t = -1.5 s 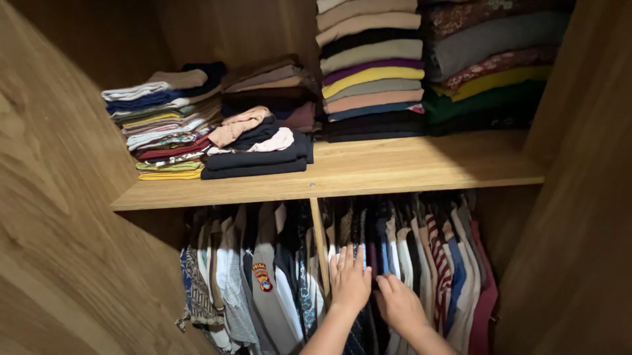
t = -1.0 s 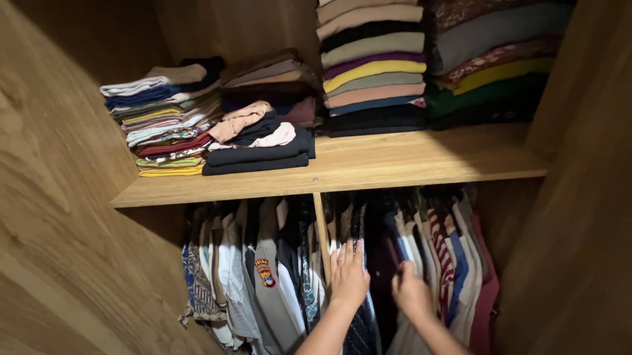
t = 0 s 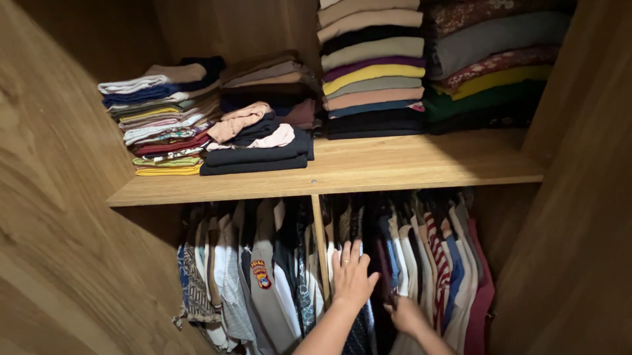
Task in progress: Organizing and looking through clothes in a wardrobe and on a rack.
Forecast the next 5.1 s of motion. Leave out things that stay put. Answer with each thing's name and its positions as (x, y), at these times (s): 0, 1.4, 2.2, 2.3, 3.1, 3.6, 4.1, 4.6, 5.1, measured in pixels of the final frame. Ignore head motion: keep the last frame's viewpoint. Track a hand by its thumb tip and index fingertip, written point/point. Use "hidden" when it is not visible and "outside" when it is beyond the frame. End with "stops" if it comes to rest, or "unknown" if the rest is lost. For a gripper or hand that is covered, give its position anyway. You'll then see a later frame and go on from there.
dark maroon garment: (385, 276) (404, 332) hidden hidden hidden hidden hidden hidden hidden
left hand: (377, 275)/(367, 257) (381, 295)/(382, 275) (364, 282)/(362, 257) (364, 282)/(361, 259) (350, 275)/(344, 269) (357, 276)/(347, 273) (359, 287)/(348, 264) (358, 288)/(347, 265) (357, 291)/(348, 264)
right hand: (385, 305)/(389, 301) (397, 299)/(400, 296) (375, 287)/(370, 255) (376, 288)/(370, 254) (366, 288)/(360, 255) (363, 277)/(360, 249) (350, 223)/(350, 188) (346, 220)/(344, 190) (353, 268)/(360, 238)

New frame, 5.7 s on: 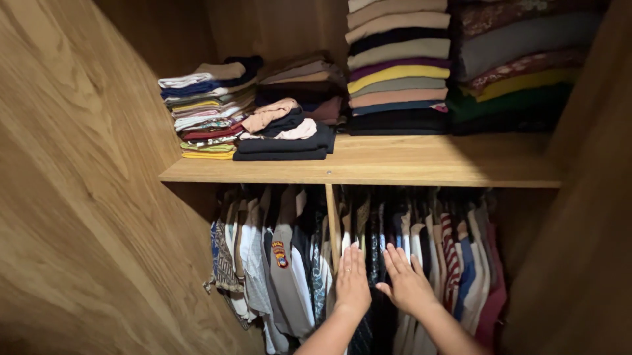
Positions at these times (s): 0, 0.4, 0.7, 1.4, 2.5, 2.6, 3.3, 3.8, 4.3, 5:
dark maroon garment: hidden (402, 260) (402, 260) (402, 260) (390, 304) (390, 304) (402, 262) stops
left hand: (370, 281)/(357, 249) (378, 285)/(378, 255) (382, 280)/(375, 261) (393, 275)/(386, 258) (372, 278)/(373, 260) (373, 278)/(373, 261) (388, 273)/(364, 245) (381, 277)/(379, 256) (386, 288)/(384, 258) (389, 284)/(382, 253)
right hand: (377, 284)/(386, 248) (383, 289)/(389, 251) (388, 287)/(391, 251) (399, 277)/(402, 250) (406, 283)/(391, 267) (408, 284)/(399, 269) (404, 284)/(397, 264) (405, 284)/(391, 256) (400, 278)/(392, 252) (423, 280)/(426, 248)

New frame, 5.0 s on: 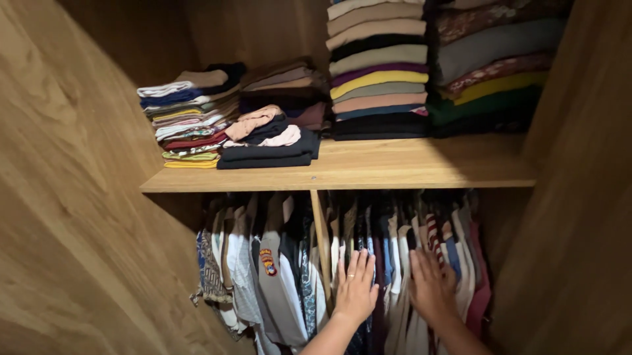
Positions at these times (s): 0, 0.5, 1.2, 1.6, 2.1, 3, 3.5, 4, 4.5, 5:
olive green garment with lace top: (350, 227) (350, 227) (350, 227) (350, 227) (350, 227) (350, 251) (375, 266) (366, 260) (369, 277) (368, 301)
pale pink garment: (342, 251) (342, 251) (342, 251) (342, 251) (342, 251) (344, 272) (350, 292) (349, 293) (352, 296) (353, 301)
left hand: (377, 286)/(370, 256) (402, 286)/(406, 257) (399, 288)/(399, 256) (391, 278)/(377, 247) (366, 285)/(353, 261) (354, 288)/(353, 292) (341, 293)/(339, 301) (347, 299)/(344, 303) (348, 304)/(346, 302) (351, 331)/(344, 321)
right hand: (410, 280)/(412, 248) (414, 280)/(419, 256) (408, 282)/(411, 253) (393, 288)/(394, 259) (363, 278)/(359, 254) (381, 279)/(364, 262) (405, 280)/(404, 268) (369, 293)/(374, 270) (369, 309)/(362, 304) (364, 353)/(366, 343)

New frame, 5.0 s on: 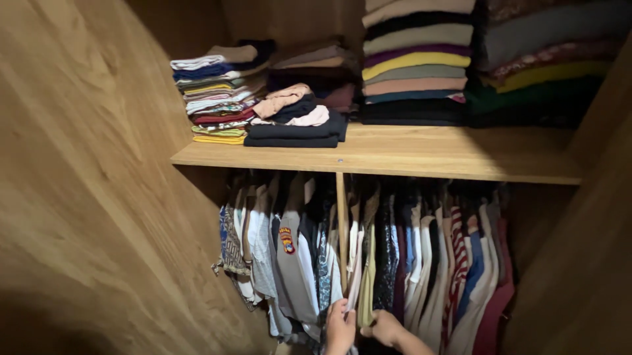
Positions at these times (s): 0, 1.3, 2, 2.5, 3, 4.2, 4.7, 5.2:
olive green garment with lace top: (367, 281) (370, 311) (370, 316) (384, 308) (382, 318) (379, 299) (391, 319) (369, 317)
left hand: (351, 309)/(345, 299) (369, 350)/(375, 349) (345, 330)/(367, 335) unknown
right hand: (362, 331)/(364, 322) outside (384, 319)/(390, 329) (395, 293)/(398, 297) (397, 298)/(402, 297) (396, 308)/(399, 302) (399, 307)/(400, 296) (396, 289)/(399, 276)

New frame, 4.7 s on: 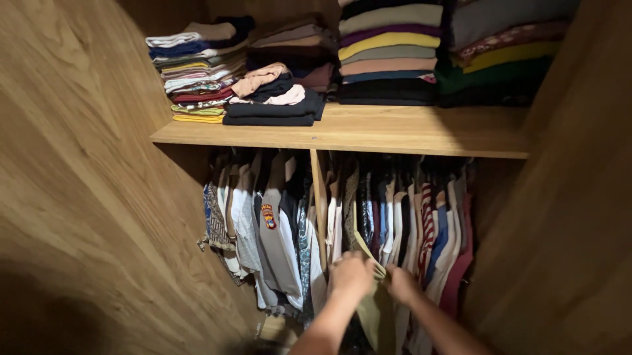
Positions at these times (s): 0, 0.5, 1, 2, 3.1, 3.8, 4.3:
olive green garment with lace top: (371, 291) (352, 290) (347, 191) stops
left hand: (371, 260)/(356, 258) (349, 264)/(347, 266) (381, 258)/(382, 222) (387, 230)/(386, 212) (386, 238)/(385, 210) stops
right hand: (381, 281)/(382, 270) (378, 263)/(381, 251) (407, 249)/(407, 224) (396, 252)/(389, 232) (423, 195)/(444, 179) (428, 176)/(452, 154) (428, 178)/(453, 153)

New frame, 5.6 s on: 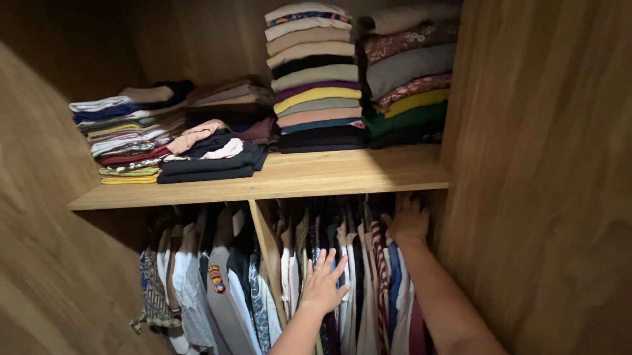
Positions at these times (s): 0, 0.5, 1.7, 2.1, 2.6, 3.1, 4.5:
left hand: (347, 287)/(345, 255) (348, 288)/(345, 255) (347, 290)/(344, 257) (347, 291)/(344, 258) (346, 293)/(342, 266) (346, 296)/(340, 272) (289, 234)/(282, 240)
right hand: (383, 216)/(401, 190) (377, 223)/(386, 194) (353, 226)/(367, 195) (343, 222)/(355, 194) (334, 222)/(345, 195) (329, 226)/(334, 197) (314, 230)/(311, 203)

